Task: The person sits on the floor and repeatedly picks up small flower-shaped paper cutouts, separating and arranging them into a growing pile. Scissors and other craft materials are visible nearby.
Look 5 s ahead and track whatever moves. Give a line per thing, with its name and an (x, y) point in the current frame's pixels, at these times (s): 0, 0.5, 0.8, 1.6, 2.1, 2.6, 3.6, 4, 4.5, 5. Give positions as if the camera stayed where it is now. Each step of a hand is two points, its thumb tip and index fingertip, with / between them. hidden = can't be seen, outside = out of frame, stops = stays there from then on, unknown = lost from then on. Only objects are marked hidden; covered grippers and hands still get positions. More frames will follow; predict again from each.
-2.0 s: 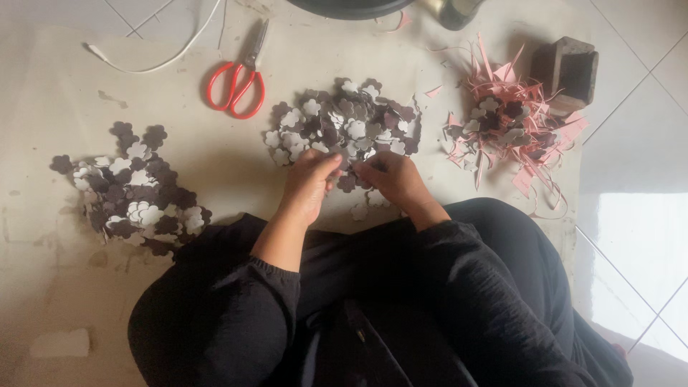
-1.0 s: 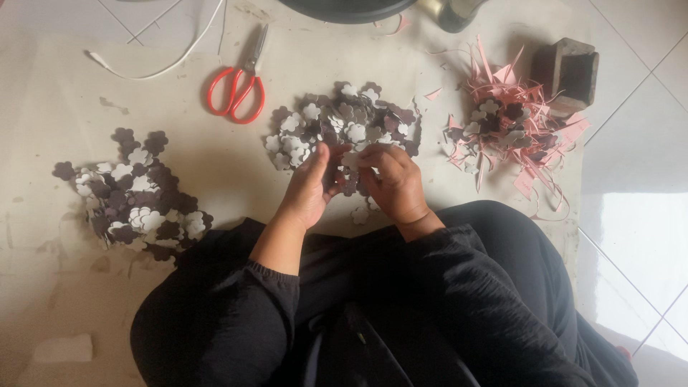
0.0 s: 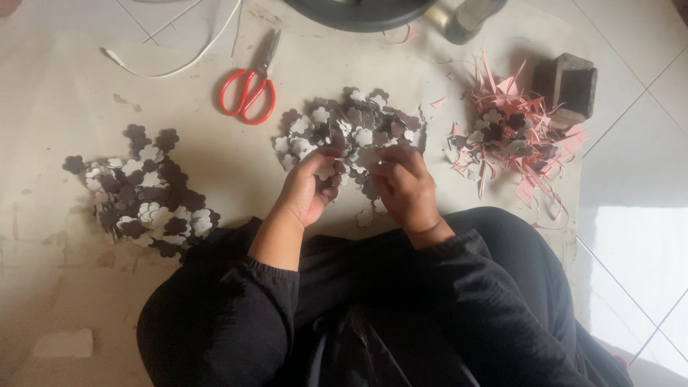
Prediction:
small stack of paper flower cutouts: (327, 173) (329, 169) (336, 170) (122, 203) hidden hidden hidden hidden hidden hidden
small stack of paper flower cutouts: hidden hidden hidden (371, 183) (374, 173) (363, 183) (334, 166) (338, 169) (332, 167) (331, 172)
white and brown paper flower cutout: hidden hidden hidden hidden hidden hidden (362, 183) (356, 168) hidden hidden
left hand: (329, 158)/(334, 155) (357, 169)/(352, 169) (341, 155)/(347, 167) (139, 198)/(118, 207) (262, 173)/(268, 143) (353, 184)/(353, 183) (331, 172)/(335, 151) (347, 176)/(346, 153) (340, 169)/(338, 161) (331, 159)/(335, 155)
right hand: (377, 172)/(376, 167) (381, 167)/(389, 162) (420, 139)/(424, 136) (365, 188)/(377, 178) (360, 179)/(369, 171) (376, 189)/(379, 184) (372, 178)/(368, 181) (362, 181)/(363, 174) (358, 182)/(360, 170) (370, 205)/(368, 195)

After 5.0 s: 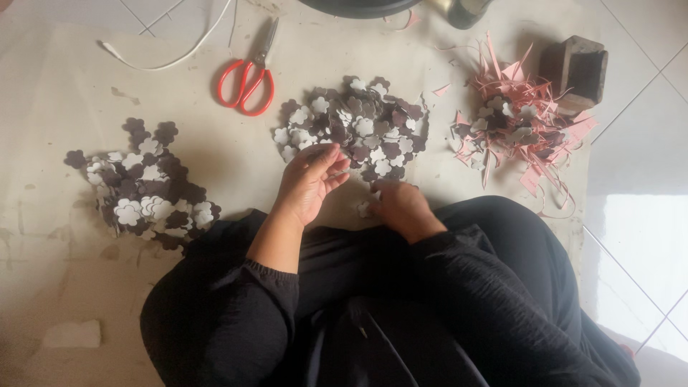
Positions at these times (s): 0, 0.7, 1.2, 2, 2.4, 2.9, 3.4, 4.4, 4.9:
small stack of paper flower cutouts: (331, 163) (332, 164) (331, 162) (329, 161) (336, 163) (334, 162) (336, 169) (309, 152) (327, 158)
white paper flower cutout: (364, 207) (349, 173) hidden hidden hidden hidden hidden hidden hidden
brown paper flower cutout: hidden hidden (397, 194) (359, 155) hidden hidden hidden hidden hidden
brown paper flower cutout: hidden hidden hidden hidden (409, 188) (408, 190) (372, 166) hidden hidden
brown paper flower cutout: hidden hidden hidden hidden hidden hidden hidden (334, 183) (357, 160)
left hand: (331, 150)/(335, 146) (324, 148)/(340, 142) (342, 160)/(344, 148) (346, 157)/(347, 151) (335, 153)/(341, 144) (332, 156)/(338, 139) (329, 148)/(339, 151) (311, 146)/(310, 133) (340, 157)/(335, 146)
right hand: (372, 197)/(370, 186) (359, 175)/(354, 175) (387, 190)/(401, 181) (375, 169)/(363, 162) (411, 177)/(416, 173) (403, 190)/(416, 184) (375, 167)/(372, 160) (331, 191)/(329, 182) (358, 170)/(354, 166)

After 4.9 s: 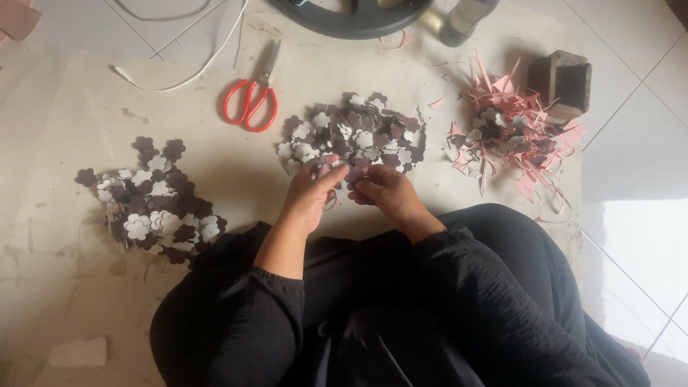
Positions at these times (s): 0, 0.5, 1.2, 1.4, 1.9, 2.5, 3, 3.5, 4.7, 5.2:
small stack of paper flower cutouts: (329, 171) (336, 172) (308, 163) (321, 163) (336, 174) (311, 167) (132, 189) hidden hidden hidden
brown paper flower cutout: hidden hidden (324, 188) (332, 202) (361, 175) hidden hidden hidden hidden hidden
brown paper flower cutout: hidden hidden hidden hidden hidden (359, 169) (385, 161) (356, 195) hidden hidden
small stack of brown paper flowers: hidden hidden hidden hidden hidden hidden hidden hidden (386, 173) (365, 181)
left hand: (342, 169)/(337, 159) (348, 174)/(349, 173) (313, 154)/(313, 151) (320, 157)/(319, 150) (345, 170)/(350, 165) (312, 167)/(311, 154) (135, 179)/(121, 166) (356, 191)/(353, 180) (263, 177)/(250, 162) (350, 171)/(365, 169)
right hand: (359, 181)/(355, 178) (360, 166)/(351, 176) (325, 207)/(314, 195) (329, 210)/(330, 200) (362, 178)/(365, 175) (364, 170)/(359, 154) (388, 164)/(378, 154) (356, 200)/(349, 199) (386, 163)/(376, 161) (374, 181)/(369, 175)

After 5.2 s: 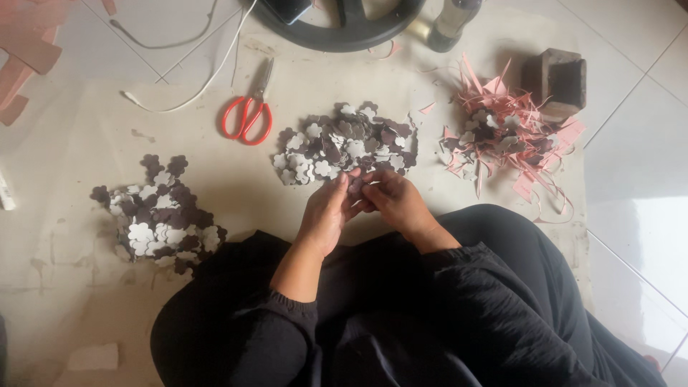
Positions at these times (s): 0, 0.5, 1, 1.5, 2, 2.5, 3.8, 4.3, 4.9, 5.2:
small stack of brown paper flowers: (358, 187) (347, 184) (347, 185) (356, 188) (350, 191) (353, 183) (147, 216) hidden hidden hidden
left hand: (342, 178)/(358, 176) (332, 175)/(349, 171) (351, 186)/(357, 180) (354, 187)/(358, 188) (342, 180)/(351, 189) (337, 189)/(342, 176) (161, 209)/(139, 208) (306, 182)/(313, 166) (320, 176)/(324, 169) (313, 177)/(315, 162)
right hand: (366, 187)/(363, 182) (359, 180)/(355, 178) (354, 181)/(356, 185) (360, 179)/(355, 187) (359, 179)/(357, 186) (371, 179)/(364, 173) (387, 154)/(369, 153) (423, 151)/(418, 148) (370, 169)/(368, 164) (338, 190)/(331, 178)

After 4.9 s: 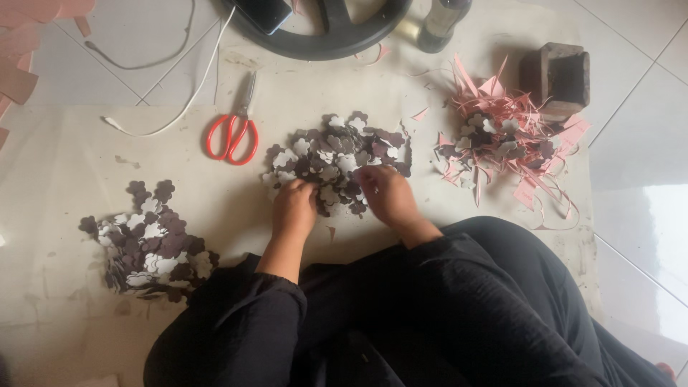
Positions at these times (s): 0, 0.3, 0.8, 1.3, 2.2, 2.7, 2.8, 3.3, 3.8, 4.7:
small stack of paper flower cutouts: (310, 189) (304, 190) (322, 195) (337, 199) (335, 190) (334, 197) (320, 196) (311, 194) (323, 191) (328, 189)
left hand: (313, 189)/(317, 181) (305, 191)/(307, 176) (320, 189)/(328, 185) (336, 209)/(337, 186) (333, 195)/(330, 179) (333, 187)/(334, 189) (316, 179)/(316, 181) (306, 187)/(307, 170) (324, 189)/(327, 188) (320, 185)/(327, 186)
right hand: (364, 180)/(362, 175) (332, 203)/(324, 191) (358, 193)/(350, 191) (350, 200)/(350, 201) (359, 183)/(348, 178) (348, 193)/(352, 198) (348, 199)/(353, 201) (354, 199)/(351, 189) (360, 173)/(359, 174) (342, 184)/(341, 181)

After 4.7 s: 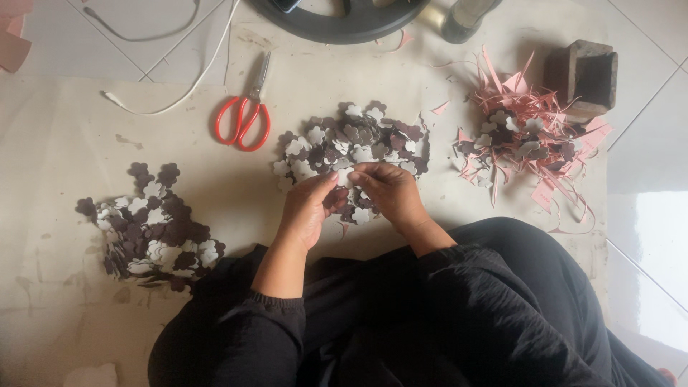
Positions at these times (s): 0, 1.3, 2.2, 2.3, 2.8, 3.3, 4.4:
small stack of paper flower cutouts: (341, 181) (336, 176) (286, 187) (295, 187) (327, 184) (312, 187) (165, 220)
white and brown paper flower cutout: hidden hidden hidden hidden hidden (350, 194) (361, 204)
left hand: (333, 177)/(339, 177) (331, 187)/(333, 159) (269, 159)/(275, 173) (281, 158)/(289, 170) (332, 170)/(338, 165) (312, 155)/(317, 172) (177, 204)/(174, 205)
right hand: (355, 176)/(354, 174) (381, 174)/(375, 159) (319, 169)/(305, 151) (316, 162)/(308, 151) (344, 186)/(339, 182) (350, 205)/(336, 189) (368, 210)/(357, 190)

